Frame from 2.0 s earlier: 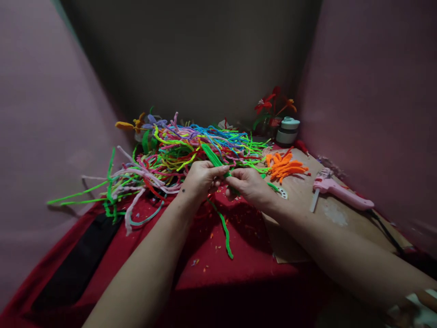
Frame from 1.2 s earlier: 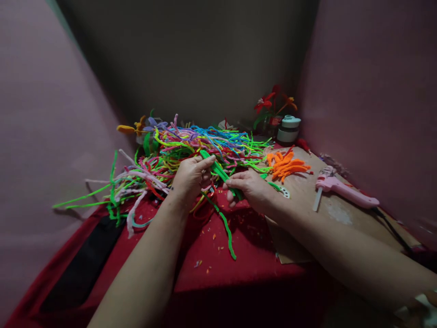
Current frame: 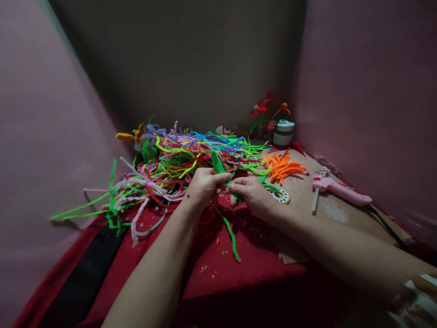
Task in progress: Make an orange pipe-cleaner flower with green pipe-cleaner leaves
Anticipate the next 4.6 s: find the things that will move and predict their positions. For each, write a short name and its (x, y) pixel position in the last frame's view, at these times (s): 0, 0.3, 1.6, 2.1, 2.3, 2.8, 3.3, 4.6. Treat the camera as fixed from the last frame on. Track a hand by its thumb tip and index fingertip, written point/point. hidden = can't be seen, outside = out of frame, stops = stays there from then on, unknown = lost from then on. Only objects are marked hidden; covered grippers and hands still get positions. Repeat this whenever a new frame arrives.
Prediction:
green pipe-cleaner leaf: (221, 169) (220, 174) hidden hidden hidden hidden (243, 176) hidden
left hand: (233, 175)/(224, 184) (228, 169)/(220, 174) (229, 187)/(232, 191) (230, 187)/(228, 196) (225, 182)/(223, 191) (220, 182)/(222, 189) (231, 179)/(232, 182) (227, 184)/(230, 190)
right hand: (228, 188)/(228, 193) (226, 188)/(226, 195) (234, 192)/(235, 196) (233, 187)/(239, 195) (233, 172)/(235, 180) (232, 179)/(233, 180) (234, 181)/(239, 183) (237, 187)/(239, 189)

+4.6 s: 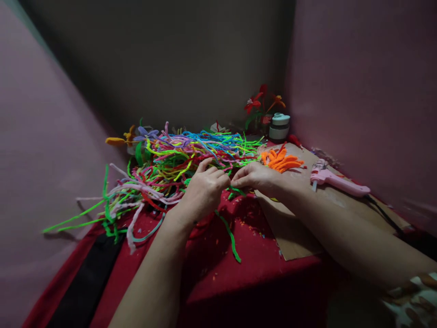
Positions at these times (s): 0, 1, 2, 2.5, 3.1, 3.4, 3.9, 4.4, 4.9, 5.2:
green pipe-cleaner leaf: hidden (213, 161) (218, 161) (232, 151) (252, 154) (253, 156) (248, 160) (239, 165) (243, 164) (246, 171)
left hand: (222, 183)/(226, 190) (231, 172)/(221, 180) (198, 153)/(203, 159) (234, 182)/(230, 190) (238, 176)/(235, 182) (236, 178)/(232, 183) (236, 179)/(233, 186) (228, 178)/(223, 187) (229, 179)/(227, 187) unknown
right hand: (232, 187)/(235, 188) (224, 183)/(228, 189) (223, 182)/(226, 186) (230, 172)/(232, 174) (234, 162)/(240, 169) (235, 160)/(237, 166) (234, 164)/(234, 168) (247, 141)/(241, 155) (260, 134)/(251, 145) (233, 181)/(223, 187)

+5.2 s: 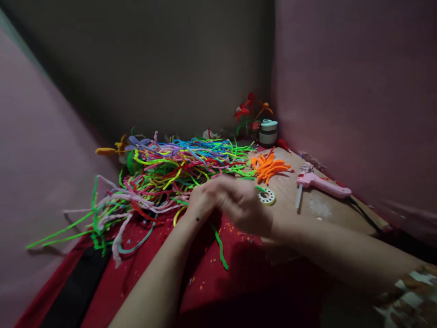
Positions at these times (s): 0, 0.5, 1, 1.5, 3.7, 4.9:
green pipe-cleaner leaf: (235, 178) (240, 187) (237, 192) stops
right hand: (213, 191)/(205, 197) (187, 311)/(192, 301) (189, 303)/(191, 296) (188, 292)/(195, 286) (181, 279)/(194, 268) (200, 162)/(195, 165)

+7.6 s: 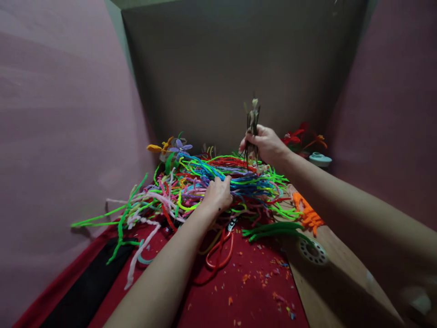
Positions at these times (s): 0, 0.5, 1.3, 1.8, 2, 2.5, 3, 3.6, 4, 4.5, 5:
bundle of dark floral stems: (253, 135) (199, 234) (210, 209) (218, 202) (218, 201) (214, 216) (222, 226) (246, 228) stops
wire stem with white stamens: hidden hidden hidden hidden hidden hidden hidden hidden (261, 199) (268, 207) (267, 207)
pale pink twisted pipe cleaner: (133, 263) (133, 263) (133, 263) (133, 263) (133, 263) (89, 271) (59, 300) stops
left hand: (229, 194)/(230, 179) (230, 184)/(228, 166) (226, 176)/(224, 176) (213, 236)/(210, 241) unknown
right hand: (245, 135)/(248, 137) (227, 228)/(217, 233) (226, 211)/(218, 211) (223, 204)/(222, 206) (223, 204)/(220, 206) (222, 211)/(223, 212) (225, 208)/(215, 206) (254, 201)/(254, 181) (263, 201)/(253, 201) (270, 204)/(262, 206) (265, 208)/(258, 211)

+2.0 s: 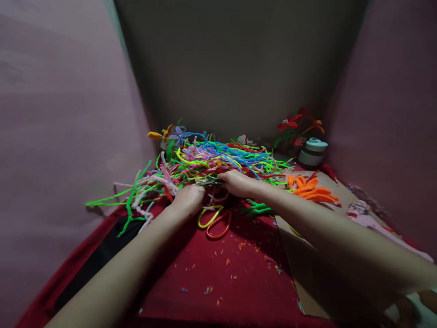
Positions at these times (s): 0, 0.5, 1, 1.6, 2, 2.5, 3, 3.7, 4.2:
bundle of dark floral stems: (215, 180) (212, 193) (219, 199) (237, 194) stops
wire stem with white stamens: hidden hidden hidden hidden (254, 176) (260, 183) (260, 184) (257, 189) (258, 189)
pale pink twisted pipe cleaner: (140, 210) (106, 233) (84, 256) stops
right hand: (221, 186)/(218, 188) (220, 191)/(221, 193) (223, 188)/(213, 187) (248, 179)/(249, 161) (256, 177)/(247, 178) (262, 180)/(255, 182) (257, 184)/(252, 188) (259, 183)/(256, 190) (259, 186)/(258, 192)

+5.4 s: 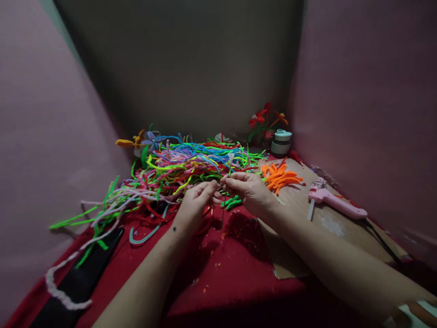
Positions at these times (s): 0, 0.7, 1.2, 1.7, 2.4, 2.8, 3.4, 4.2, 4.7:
wire stem with white stamens: (226, 185) (221, 190) (221, 190) (218, 191) (217, 192) (207, 166) (229, 180) (223, 179) (236, 188)
left hand: (221, 185)/(223, 189) (220, 187)/(219, 193) (221, 189)/(222, 194) (222, 188)/(219, 192) (225, 189)/(225, 189) (216, 166)/(215, 171) (234, 181)/(235, 184) (228, 180)/(231, 183) (240, 187)/(244, 186)
right hand: (226, 181)/(223, 183) (217, 194)/(223, 201) (216, 193)/(225, 199) (214, 197)/(222, 203) (214, 201)/(224, 205) (230, 175)/(233, 176) (281, 166)/(278, 167) unknown

